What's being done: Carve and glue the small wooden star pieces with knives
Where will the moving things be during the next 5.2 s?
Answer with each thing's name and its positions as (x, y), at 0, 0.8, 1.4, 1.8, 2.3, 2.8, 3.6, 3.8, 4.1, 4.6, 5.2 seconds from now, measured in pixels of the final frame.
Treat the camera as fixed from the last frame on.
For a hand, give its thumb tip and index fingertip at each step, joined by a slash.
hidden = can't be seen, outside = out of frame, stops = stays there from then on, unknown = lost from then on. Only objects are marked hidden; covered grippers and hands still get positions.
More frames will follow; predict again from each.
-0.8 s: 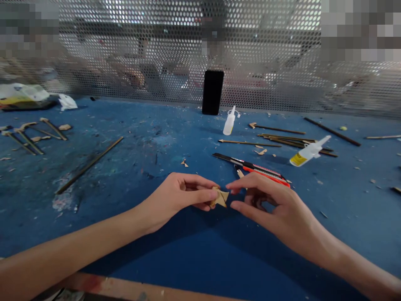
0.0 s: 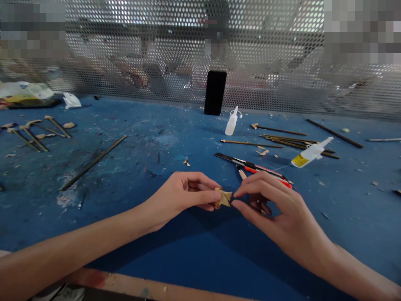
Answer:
small wooden star: (224, 198) (221, 203) (222, 212) (221, 215) (220, 213) (222, 216) (221, 206) (221, 207) (221, 206) (211, 192) (211, 196)
left hand: (225, 197)/(221, 192) (223, 198)/(228, 191) (226, 208)/(231, 202) (226, 210)/(231, 206) (225, 209)/(229, 205) (227, 214)/(231, 208) (225, 202)/(226, 198) (225, 204)/(226, 198) (226, 204)/(226, 197) (215, 189)/(216, 187) (331, 214)/(317, 238)
right hand: (237, 202)/(235, 201) (235, 211)/(232, 212) (234, 216)/(232, 221) (235, 219)/(233, 224) (234, 218)/(233, 223) (235, 223)/(233, 227) (230, 209)/(229, 215) (229, 207)/(228, 213) (228, 207)/(228, 214) (243, 192)/(235, 189) (240, 281)/(204, 260)

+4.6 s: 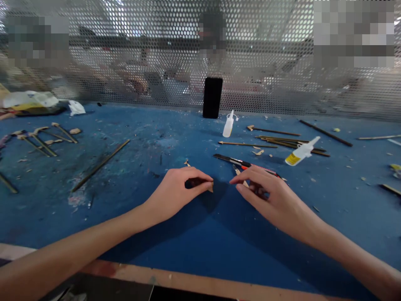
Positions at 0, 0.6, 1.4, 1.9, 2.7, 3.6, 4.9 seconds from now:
left hand: (213, 185)/(215, 184) (306, 198)/(298, 221) (343, 135)/(331, 173) unknown
right hand: (239, 186)/(231, 185) (235, 259)/(204, 242) unknown

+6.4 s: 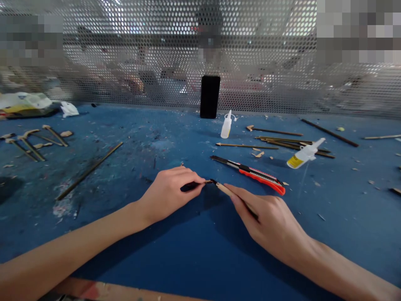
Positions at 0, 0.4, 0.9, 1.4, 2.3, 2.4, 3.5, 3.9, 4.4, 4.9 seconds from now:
small wooden star: (207, 181) (208, 178) (207, 179) (208, 181) (206, 185) (206, 185) (210, 192) stops
wooden-handled carving knife: (235, 199) (233, 194) (230, 194) (232, 195) (246, 178) (244, 181) (262, 191) (253, 197) (248, 197) (257, 197)
left hand: (203, 184)/(205, 185) (209, 182)/(205, 185) (208, 185)/(204, 187) (207, 185)/(204, 187) (203, 185)/(207, 186) (203, 186)/(208, 187) (202, 197)/(211, 197) (206, 204)/(213, 203) (206, 204)/(210, 203) (203, 202)/(209, 199)
right hand: (235, 198)/(222, 185) (233, 195)/(223, 183) (228, 195)/(221, 183) (228, 194)/(221, 185) (245, 181)/(235, 176) (243, 183)/(235, 177) (249, 183)/(252, 194) (238, 192)/(244, 201) (234, 194)/(239, 202) (242, 193)/(240, 194)

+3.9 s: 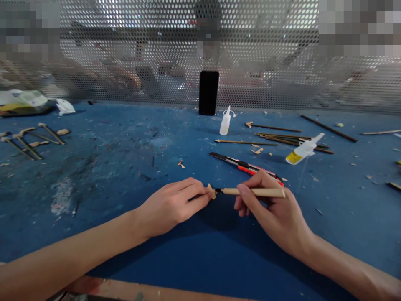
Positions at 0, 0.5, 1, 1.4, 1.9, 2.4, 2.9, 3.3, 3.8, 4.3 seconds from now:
small wooden star: (211, 191) (210, 192) (209, 190) (212, 195) (214, 199) (215, 201) (215, 205) (216, 207) (217, 205) (215, 192)
wooden-handled carving knife: (252, 192) (248, 193) (257, 192) (252, 188) (255, 194) (256, 196) (255, 197) (256, 197) (260, 195) (268, 187)
left hand: (205, 200)/(212, 200) (205, 200)/(210, 199) (202, 198)/(208, 196) (206, 202)/(212, 202) (208, 209)/(214, 208) (209, 213)/(215, 213) (206, 218)/(214, 218) (206, 220)/(215, 219) (203, 222)/(218, 222) (210, 194)/(211, 192)
right hand: (238, 188)/(243, 197) (233, 190)/(238, 198) (242, 188)/(239, 189) (230, 197)/(235, 195) (231, 202)/(239, 203) (232, 203)/(242, 206) (233, 205)/(244, 208) (234, 207)/(246, 211) (234, 204)/(247, 205) (239, 193)/(253, 195)

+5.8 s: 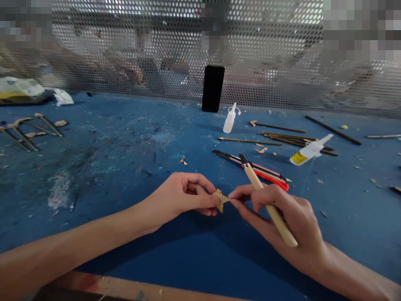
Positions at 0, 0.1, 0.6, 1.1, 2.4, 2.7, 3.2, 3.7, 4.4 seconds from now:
small wooden star: (220, 200) (220, 200) (221, 199) (220, 200) (211, 177) (207, 168) (210, 180) (213, 182) (204, 173)
wooden-handled carving knife: (268, 201) (267, 202) (270, 200) (266, 206) (280, 188) (248, 187) (263, 187) (235, 177) (235, 177)
left hand: (225, 200)/(217, 197) (225, 200)/(216, 197) (226, 201)/(218, 196) (226, 201)/(215, 196) (213, 177)/(207, 174) (208, 172)/(201, 169) (207, 181)/(205, 183) (206, 184)/(208, 182) (201, 176)/(195, 182)
right hand: (238, 205)/(257, 213) (238, 206)/(256, 216) (240, 206)/(259, 213) (244, 211)/(254, 221) (248, 188)/(267, 194) (241, 192)/(236, 189) (248, 184)/(247, 183) (255, 181)/(236, 172) (248, 180)/(248, 172)

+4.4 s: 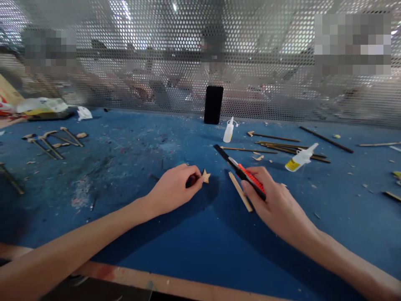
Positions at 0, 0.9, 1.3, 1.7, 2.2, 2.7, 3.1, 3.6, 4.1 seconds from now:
red and black utility knife: (241, 171) (235, 189) (236, 190) (234, 193) (232, 193) (226, 188) (227, 191) (233, 197) (223, 189)
right hand: (243, 181)/(243, 175) (238, 197)/(231, 186) (239, 197)/(231, 181) (239, 201)/(231, 181) (236, 198)/(229, 180) (234, 198)/(229, 183) (234, 200)/(229, 184) (235, 202)/(231, 188) (233, 200)/(228, 184)

